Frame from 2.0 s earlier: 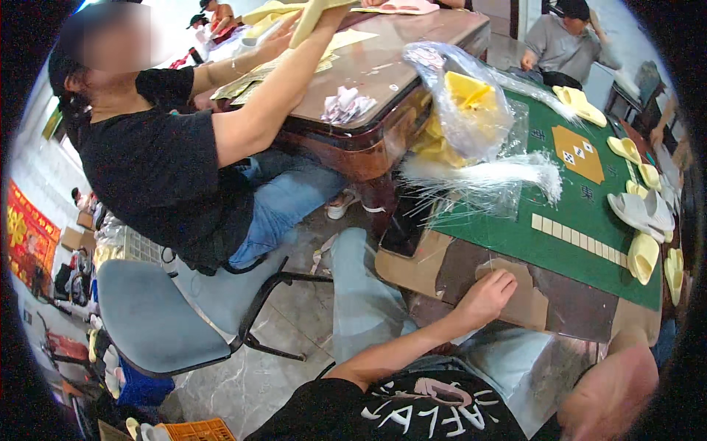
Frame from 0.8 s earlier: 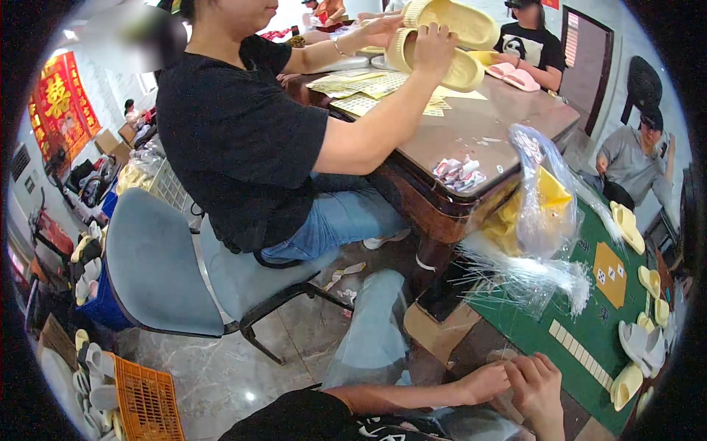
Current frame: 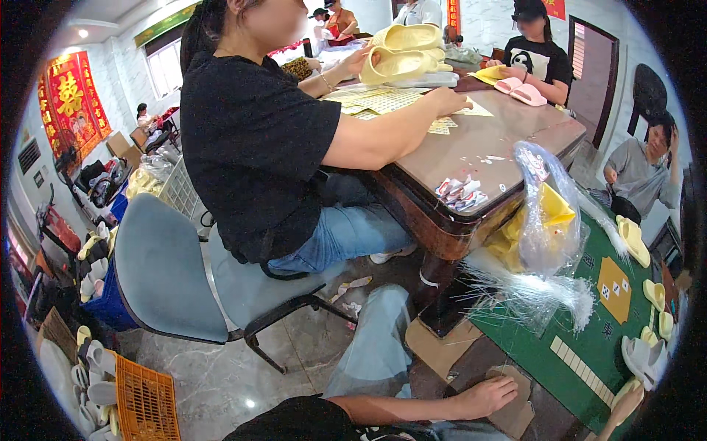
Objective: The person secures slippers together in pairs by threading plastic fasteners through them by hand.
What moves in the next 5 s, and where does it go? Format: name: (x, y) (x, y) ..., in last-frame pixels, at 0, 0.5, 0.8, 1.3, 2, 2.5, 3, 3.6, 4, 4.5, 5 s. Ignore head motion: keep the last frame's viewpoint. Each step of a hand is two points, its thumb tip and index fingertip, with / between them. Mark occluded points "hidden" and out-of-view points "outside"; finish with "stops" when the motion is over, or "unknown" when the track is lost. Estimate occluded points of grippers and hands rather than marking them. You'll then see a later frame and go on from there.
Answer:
yellow slipper: (630, 391) (630, 391) (637, 386) hidden (565, 364) (556, 333) (548, 368) (545, 367) (544, 367) (545, 359) (545, 359)
yellow slipper: (622, 405) (622, 405) (626, 398) (616, 415) (552, 420) (525, 416) (507, 397) stops
thin clear plastic fastener: hidden hidden hidden hidden hidden hidden hidden hidden (568, 328) (567, 362) (544, 379)
left hand: (498, 405)/(514, 390) (497, 408)/(511, 393) (498, 402)/(513, 391) (498, 398)/(514, 392) (527, 390)/(530, 353) (560, 330)/(575, 302) (538, 351)/(546, 348) (536, 349)/(544, 347) (537, 350)/(546, 348) (560, 364)/(572, 356) (519, 358)/(522, 355)

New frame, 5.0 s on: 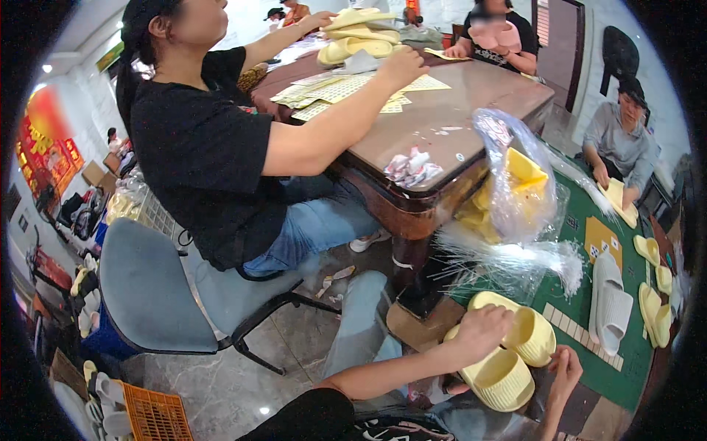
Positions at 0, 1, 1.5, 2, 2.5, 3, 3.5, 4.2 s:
thin clear plastic fastener: (536, 345) (535, 361) (537, 357) (539, 358) (528, 368) (516, 378) (503, 389) (512, 384)
left hand: (498, 327)/(501, 323) (521, 344)/(521, 343) (525, 343)/(524, 342) (522, 343)/(521, 341) (527, 335)/(524, 333) (488, 311)/(484, 309) (493, 354)/(488, 364) (508, 377)/(512, 377)
right hand: (565, 350)/(558, 349) (547, 355)/(542, 367) (546, 360)/(543, 368) (551, 360)/(550, 363) (583, 372)/(587, 355) (569, 386)/(573, 374) (526, 405)/(520, 400) (519, 395)/(519, 404)

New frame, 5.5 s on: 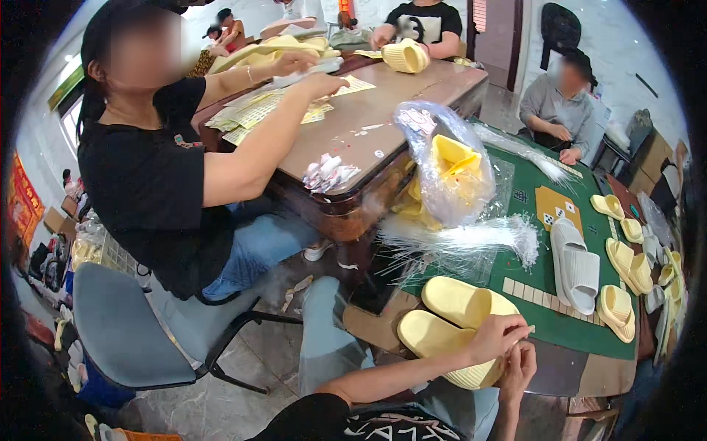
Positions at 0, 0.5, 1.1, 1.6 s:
left hand: (527, 329)/(523, 334) (524, 338)/(519, 337) (522, 340)/(515, 341) (523, 344)/(515, 343)

